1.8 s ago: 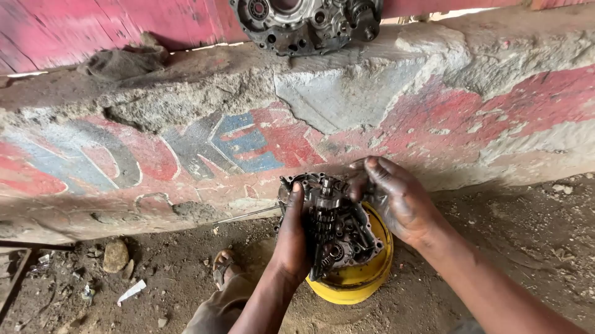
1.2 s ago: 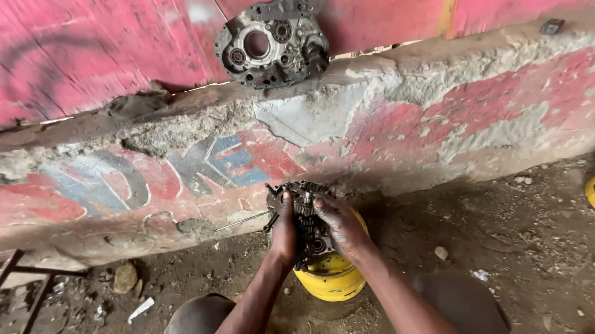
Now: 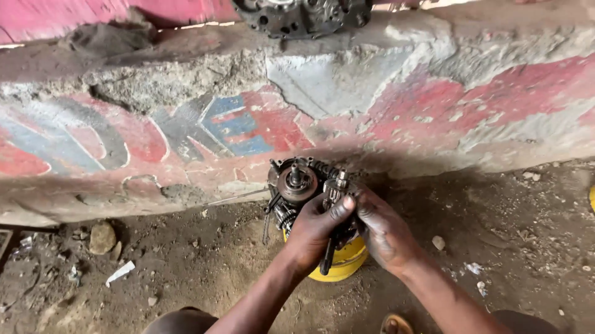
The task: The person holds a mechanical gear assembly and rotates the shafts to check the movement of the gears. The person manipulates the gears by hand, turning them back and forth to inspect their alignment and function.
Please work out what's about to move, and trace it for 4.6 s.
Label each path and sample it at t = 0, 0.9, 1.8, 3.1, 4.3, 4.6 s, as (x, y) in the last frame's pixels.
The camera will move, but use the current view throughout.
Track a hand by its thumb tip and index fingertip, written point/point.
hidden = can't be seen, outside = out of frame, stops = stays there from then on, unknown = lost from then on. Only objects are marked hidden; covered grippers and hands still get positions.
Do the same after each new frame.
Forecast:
steel transmission shaft with gears: (335, 209) (308, 216) (317, 224) (318, 228) (325, 223) (307, 202)
left hand: (353, 196)/(353, 200) (316, 209)/(300, 207) (300, 202)/(326, 206) (282, 202)/(329, 215) (284, 200)/(334, 205) (254, 176)/(308, 181)
right hand: (357, 192)/(330, 187) (346, 194)/(321, 190) (338, 201)/(314, 200) (338, 206)/(332, 199) (346, 198)/(339, 193) (308, 204)/(313, 184)

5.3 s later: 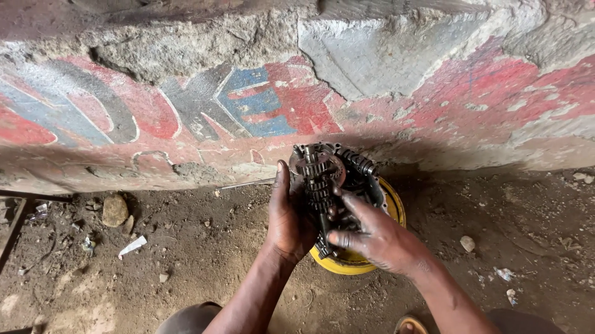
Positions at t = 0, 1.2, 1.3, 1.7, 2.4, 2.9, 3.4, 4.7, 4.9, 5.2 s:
steel transmission shaft with gears: (319, 188) (345, 219) (343, 220) (342, 221) (343, 222) (347, 225) (345, 216) (343, 209) (337, 203) (335, 201)
left hand: (281, 164)/(335, 161) (322, 182)/(364, 199) (320, 182)/(364, 203) (317, 183)/(360, 207) (308, 183)/(364, 205) (316, 186)/(366, 182) (333, 187)/(358, 182) (324, 182)/(354, 183) (309, 177)/(349, 169) (311, 176)/(350, 160)
right hand: (332, 235)/(340, 187) (374, 196)/(340, 200) (370, 194)/(346, 183) (376, 197)/(357, 218) (371, 197)/(359, 216) (353, 208)/(340, 176) (363, 191)/(362, 167) (365, 195)/(366, 186) (360, 198)/(357, 190) (348, 206)/(346, 192)

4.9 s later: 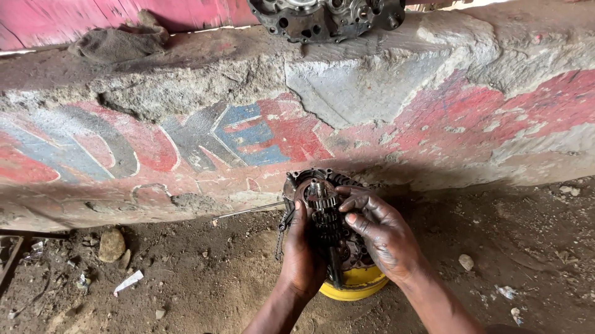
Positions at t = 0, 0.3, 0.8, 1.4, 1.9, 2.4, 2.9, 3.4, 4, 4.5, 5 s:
steel transmission shaft with gears: (327, 225) (325, 223) (327, 225) (324, 222) (292, 205) (309, 216) (309, 227) (310, 226) (308, 213) (316, 212) (307, 222)
left hand: (300, 201)/(337, 192) (302, 200)/(337, 184) (306, 203)/(345, 191) (296, 198)/(336, 189) (269, 188)/(299, 179) (289, 192)/(320, 188) (288, 195)/(316, 200) (290, 188)/(306, 198) (332, 209)/(325, 195) (335, 218)/(324, 195) (291, 195)/(319, 195)
right hand: (348, 219)/(344, 211) (337, 227)/(335, 214) (337, 225)/(337, 217) (349, 217)/(351, 210) (335, 298)/(331, 296) outside/(317, 332) outside/(318, 332) outside/(318, 327) outside/(315, 325) (316, 329)/(309, 305) (325, 246)/(333, 248)

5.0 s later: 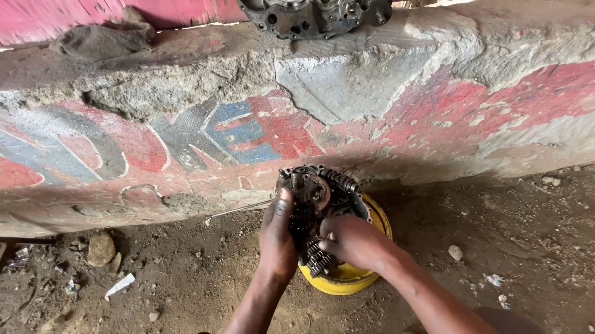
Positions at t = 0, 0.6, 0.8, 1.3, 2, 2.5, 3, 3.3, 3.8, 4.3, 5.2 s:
steel transmission shaft with gears: (301, 218) (295, 223) (303, 226) (307, 222) (339, 224) (338, 228) (338, 228) (339, 229) (337, 227) (337, 224) (331, 219)
left hand: (285, 192)/(312, 191) (266, 190)/(305, 183) (274, 191)/(315, 194) (283, 194)/(324, 214) (360, 232)/(352, 214) (366, 239)/(349, 224) (361, 238)/(342, 221) (359, 243)/(338, 216) (363, 241)/(343, 217) (366, 241)/(346, 212) (358, 230)/(346, 210)
right hand: (319, 242)/(327, 243) (322, 206)/(326, 194) (328, 206)/(330, 196) (331, 178)/(333, 178) (364, 223)/(349, 197) (358, 227)/(356, 206) (357, 226)/(354, 209) (356, 231)/(352, 213) (354, 225)/(349, 216) (353, 219)/(352, 215) (393, 183)/(366, 180)

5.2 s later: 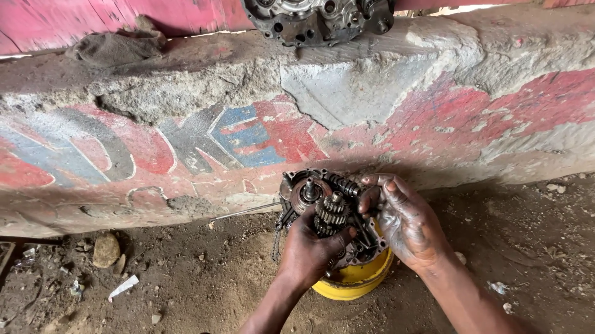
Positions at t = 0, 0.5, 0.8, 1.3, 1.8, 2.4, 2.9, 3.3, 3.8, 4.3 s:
steel transmission shaft with gears: (329, 221) (326, 222) (325, 220) (315, 230) stops
left hand: (356, 232)/(344, 213) (353, 232)/(341, 212) (354, 231)/(346, 208) (298, 204)/(310, 210) (293, 202)/(312, 204) (292, 205)/(314, 199) (293, 206)/(312, 206) (294, 207)/(311, 208) (292, 207)/(311, 205) (294, 208)/(318, 205)
right hand: (389, 186)/(363, 183) (379, 192)/(354, 183) (377, 192)/(353, 183) (355, 209)/(341, 191) (347, 225)/(329, 197) (344, 227)/(324, 195) (352, 217)/(333, 188) (349, 215)/(332, 193) (353, 215)/(332, 195) (351, 220)/(327, 196)

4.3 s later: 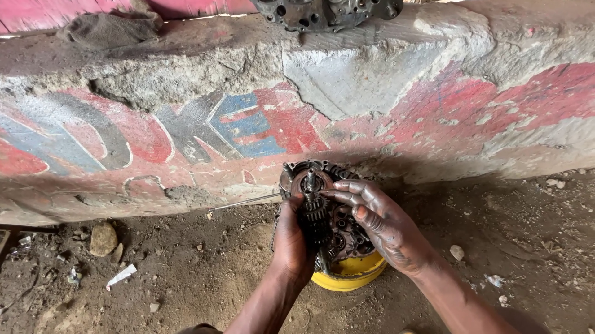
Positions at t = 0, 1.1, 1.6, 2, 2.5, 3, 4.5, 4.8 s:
steel transmission shaft with gears: (317, 222) (316, 221) (317, 224) (315, 229) (319, 227) (318, 230) (322, 215) (323, 207)
left hand: (298, 198)/(322, 195) (298, 197)/(316, 198) (298, 199)/(319, 199) (293, 199)/(318, 201) (292, 190)/(331, 198) (294, 187)/(341, 202) (280, 185)/(334, 191) (268, 182)/(327, 179)
right hand: (358, 210)/(332, 185) (341, 233)/(327, 194) (332, 240)/(322, 195) (327, 249)/(321, 192) (330, 250)/(324, 191) (339, 251)/(326, 190) (357, 214)/(345, 184) (335, 215)/(329, 187)

